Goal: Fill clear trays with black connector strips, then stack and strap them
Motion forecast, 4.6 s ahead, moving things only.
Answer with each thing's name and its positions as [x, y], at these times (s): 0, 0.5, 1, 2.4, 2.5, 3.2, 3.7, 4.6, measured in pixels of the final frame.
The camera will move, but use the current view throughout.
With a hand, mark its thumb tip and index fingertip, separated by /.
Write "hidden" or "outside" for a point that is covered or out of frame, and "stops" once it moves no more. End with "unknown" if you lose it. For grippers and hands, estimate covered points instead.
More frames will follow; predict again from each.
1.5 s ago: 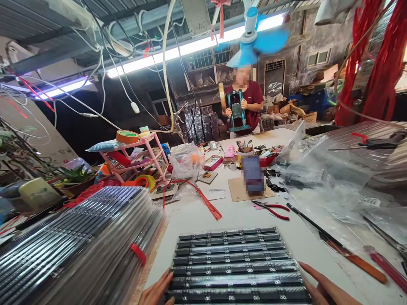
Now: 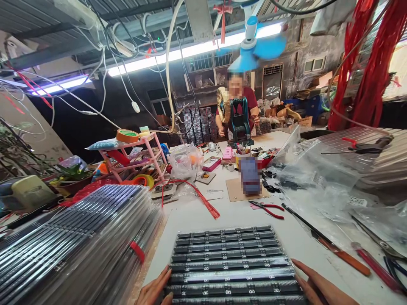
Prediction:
clear ribbed plastic tray: hidden hidden [232, 277] [121, 194] [102, 205] [84, 236] [94, 222] [94, 222]

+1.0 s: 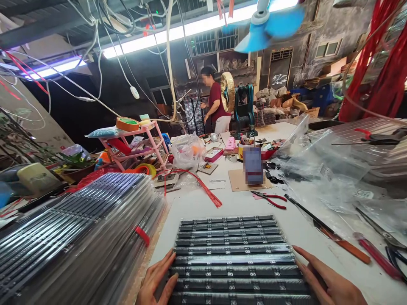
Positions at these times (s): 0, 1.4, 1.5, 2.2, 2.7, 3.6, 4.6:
clear ribbed plastic tray: [232, 261] [124, 182] [105, 192] [89, 221] [98, 209] stops
left hand: [172, 277]/[175, 255] [115, 285]/[92, 269] [108, 279]/[82, 264] outside/[86, 271] [136, 298]/[143, 270] outside/[172, 258] [191, 241]/[186, 220]
right hand: [300, 265]/[292, 248] [317, 264]/[305, 238] [311, 265]/[300, 244] [307, 275]/[299, 258] [306, 278]/[300, 259] [302, 276]/[296, 250] [313, 274]/[302, 256]

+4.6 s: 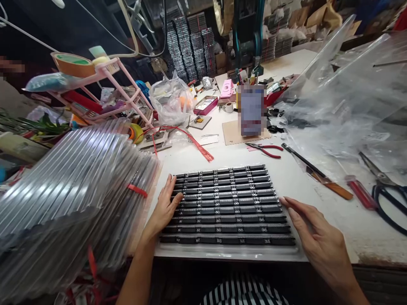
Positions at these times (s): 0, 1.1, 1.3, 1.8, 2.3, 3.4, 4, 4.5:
clear ribbed plastic tray: [67, 174] [67, 174] [67, 174] [67, 174] [67, 174] [216, 201] [220, 203] [222, 209]
clear tray of black connector strips: [224, 206] [221, 209] [218, 204] [218, 202] [216, 212] stops
left hand: [180, 193]/[175, 176] [180, 241]/[164, 212] [181, 237]/[163, 209] [182, 239]/[165, 209] [109, 235]/[116, 201] [135, 227]/[140, 205] [163, 207]/[165, 194] [132, 232]/[135, 213]
right hand: [290, 213]/[284, 199] [293, 223]/[285, 206] [288, 216]/[278, 201] [285, 216]/[278, 202] [284, 223]/[279, 203] [302, 210]/[285, 179] [272, 200]/[272, 182] [254, 194]/[253, 187]

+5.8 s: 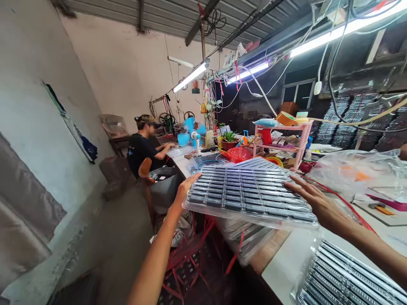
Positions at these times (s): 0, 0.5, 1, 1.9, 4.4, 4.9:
clear tray of black connector strips: [247, 193] [324, 177] outside outside outside outside
clear ribbed plastic tray: [247, 197] [312, 177] outside outside hidden hidden
left hand: [197, 185]/[202, 174] [229, 168]/[229, 172] [327, 250]/[315, 261] [328, 258]/[315, 246] [334, 267]/[313, 247] [338, 268]/[314, 246]
right hand: [300, 197]/[284, 185] outside unknown

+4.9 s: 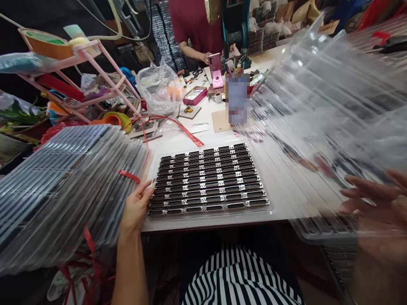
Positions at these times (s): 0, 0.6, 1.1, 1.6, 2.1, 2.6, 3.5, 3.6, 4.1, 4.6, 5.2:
clear tray of black connector strips: [207, 180] [207, 180] [209, 184] [220, 200] [185, 147] [207, 186] [202, 185] stops
clear ribbed plastic tray: [271, 163] [221, 185] [209, 182] [220, 197] [187, 143] hidden hidden hidden hidden hidden hidden
clear ribbed plastic tray: hidden hidden hidden hidden [192, 148] [209, 182] [195, 170] [164, 140] [48, 162] [50, 165] [50, 165]
left hand: [157, 187]/[155, 179] [130, 187]/[152, 185] [151, 190]/[156, 179] [156, 231]/[157, 209] [109, 162]/[118, 150] [158, 170]/[159, 180] unknown

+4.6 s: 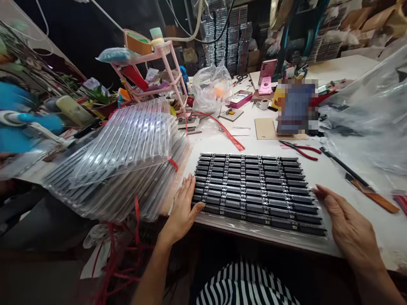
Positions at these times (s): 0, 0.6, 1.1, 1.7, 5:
clear tray of black connector strips: [254, 191] [254, 191] [249, 183] stops
left hand: [203, 202]/[194, 177] [209, 206]/[203, 181] [187, 182]/[186, 171] [205, 157]/[200, 144] [192, 199]/[188, 183]
right hand: [325, 197]/[316, 187] [303, 214]/[321, 186] [304, 227]/[319, 190] [331, 204]/[327, 183] [318, 201]/[314, 193]

